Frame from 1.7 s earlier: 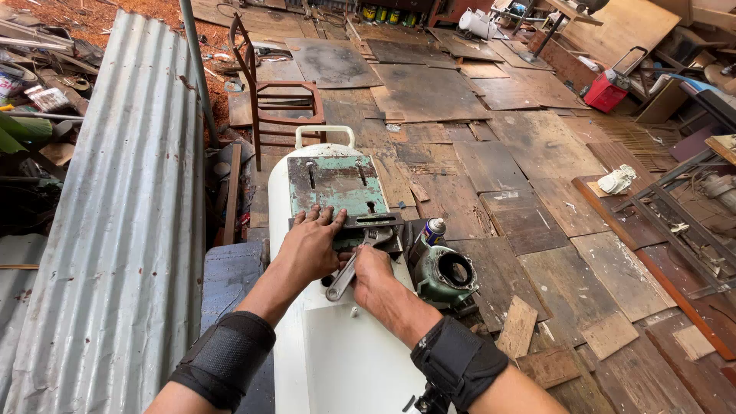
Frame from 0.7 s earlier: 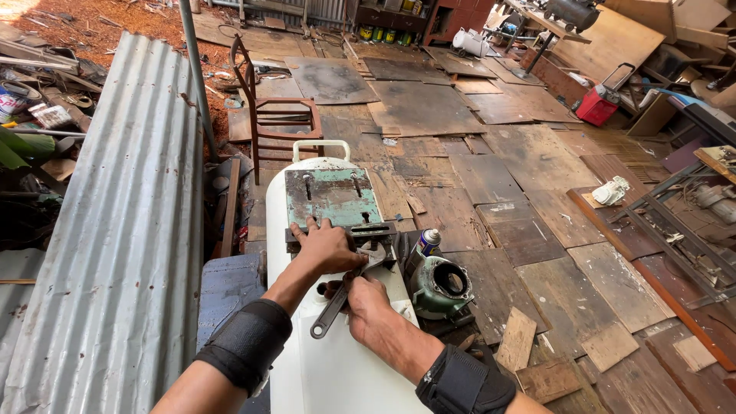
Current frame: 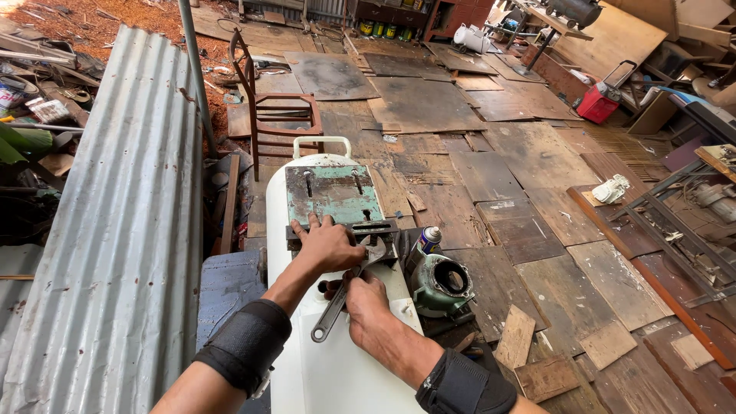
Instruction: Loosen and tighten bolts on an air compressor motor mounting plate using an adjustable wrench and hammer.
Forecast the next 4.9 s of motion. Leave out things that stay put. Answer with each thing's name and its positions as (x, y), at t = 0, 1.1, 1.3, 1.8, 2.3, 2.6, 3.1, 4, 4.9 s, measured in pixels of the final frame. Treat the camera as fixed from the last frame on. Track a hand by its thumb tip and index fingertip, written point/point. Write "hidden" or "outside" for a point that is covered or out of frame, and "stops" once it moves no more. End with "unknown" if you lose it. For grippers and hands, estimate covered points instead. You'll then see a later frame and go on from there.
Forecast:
silver adjustable wrench: (346, 293) (346, 293) (345, 293) (349, 279) (348, 280) (346, 283) (344, 278) stops
right hand: (349, 279)/(342, 271) (349, 284)/(342, 270) (350, 286)/(342, 272) (350, 265)/(339, 263) (343, 260)/(334, 259) (344, 262)/(332, 263) (348, 256)/(335, 255) stops

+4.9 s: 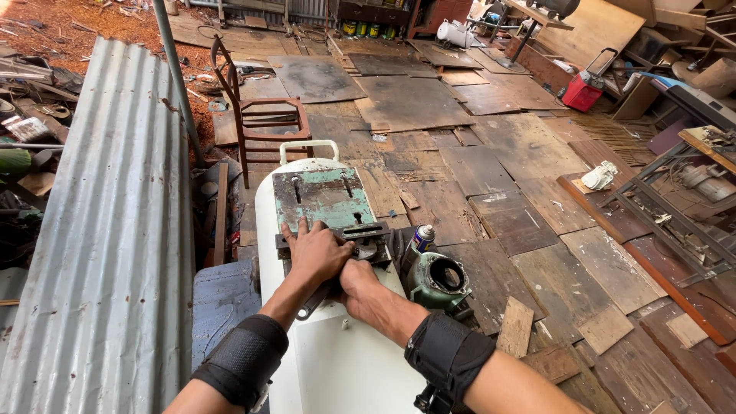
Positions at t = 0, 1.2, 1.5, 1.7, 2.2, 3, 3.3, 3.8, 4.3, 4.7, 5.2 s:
silver adjustable wrench: (332, 279) (339, 280) (336, 278) (353, 280) (366, 280) (341, 285) (347, 288) (344, 283) (355, 284) (361, 283) (349, 285)
right hand: (336, 257)/(325, 257) (340, 256)/(332, 260) (336, 253)/(330, 258) (346, 259)/(339, 261) (362, 264)/(360, 264) (337, 270)/(326, 267) (341, 269)/(332, 270) (341, 265)/(333, 265) (349, 263)/(348, 267) (354, 262)/(357, 268) (347, 263)/(338, 270)

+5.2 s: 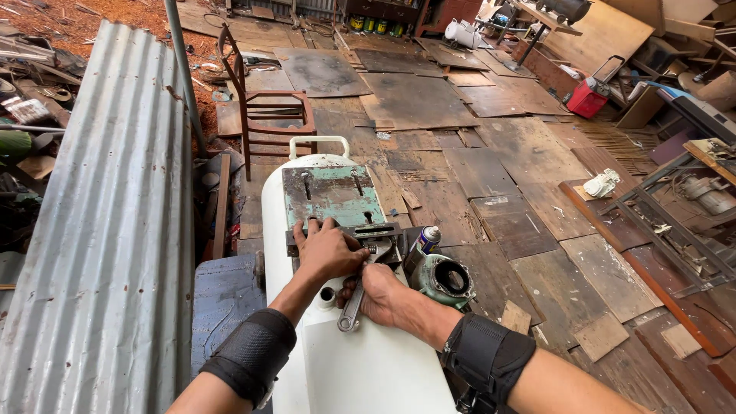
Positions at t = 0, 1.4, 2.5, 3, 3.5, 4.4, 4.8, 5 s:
silver adjustable wrench: (361, 287) (438, 270) (422, 272) (412, 276) (445, 330) (501, 413) (495, 408) (489, 400)
left hand: (369, 253)/(359, 250) (364, 257)/(353, 251) (362, 272)/(360, 263) (365, 270)/(361, 259) (416, 323)/(411, 283) outside/(522, 398) outside/(517, 400) outside/(518, 400)
right hand: (360, 265)/(351, 272) (419, 270)/(425, 276) (419, 277)/(422, 273) (409, 284)/(414, 282) (439, 341)/(454, 313) (477, 400)/(483, 364) (468, 403)/(467, 374) (491, 376)/(475, 379)

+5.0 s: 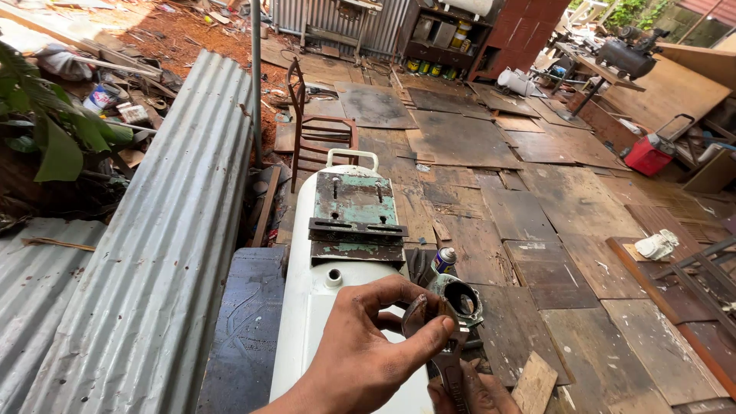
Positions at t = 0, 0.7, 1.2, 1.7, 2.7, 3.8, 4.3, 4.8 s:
silver adjustable wrench: (447, 363) (412, 272) (402, 263) (395, 260) (406, 258) (410, 264) (411, 260) (418, 250)
left hand: (448, 326)/(444, 321) (343, 239)/(348, 208) (341, 249)/(346, 206) (339, 249)/(346, 205) (336, 249)/(343, 207) (318, 237)/(337, 211) stops
right hand: (467, 367)/(455, 371) (406, 278)/(414, 283) (390, 265)/(400, 277) (387, 268)/(387, 269) (403, 269)/(404, 267) (408, 269)/(410, 257) (411, 262)/(412, 253) (424, 256)/(414, 239)

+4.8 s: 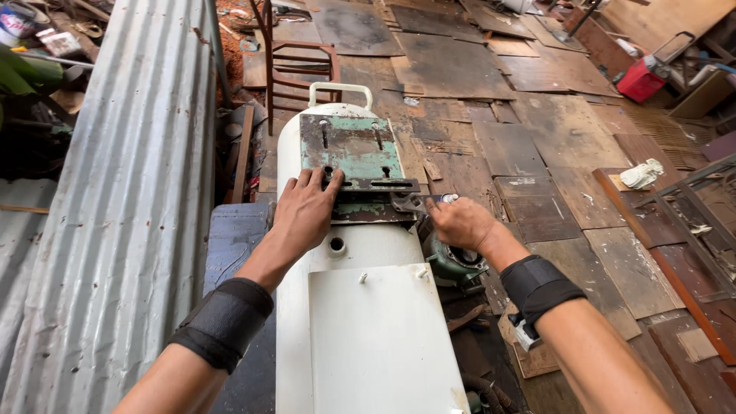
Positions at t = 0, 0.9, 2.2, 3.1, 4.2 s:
silver adjustable wrench: (434, 209) (435, 208) (436, 209) (439, 204) (415, 237)
right hand: (440, 217)/(428, 197) (439, 213)/(424, 191) (447, 213)/(455, 219) (452, 213)/(465, 215) (420, 256)/(424, 227)

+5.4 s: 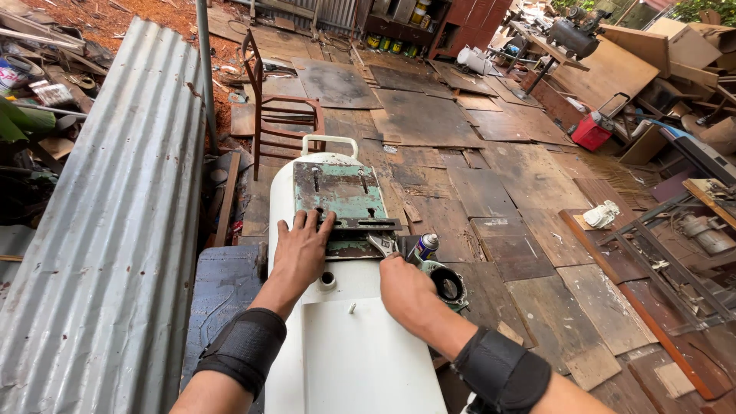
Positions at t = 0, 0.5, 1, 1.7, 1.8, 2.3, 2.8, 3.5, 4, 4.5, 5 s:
silver adjustable wrench: (398, 266) (419, 268) (394, 274) (393, 268) (393, 268) (397, 263) (395, 264) (391, 269) (390, 267) (392, 266) (395, 261)
right hand: (396, 276)/(398, 268) (429, 281)/(423, 265) (391, 292)/(395, 258) (388, 283)/(394, 252) (387, 284)/(396, 250) (390, 276)/(395, 247) (387, 279)/(395, 245) (380, 285)/(395, 246) (384, 285)/(395, 245) (388, 289)/(394, 245) (398, 277)/(396, 241)

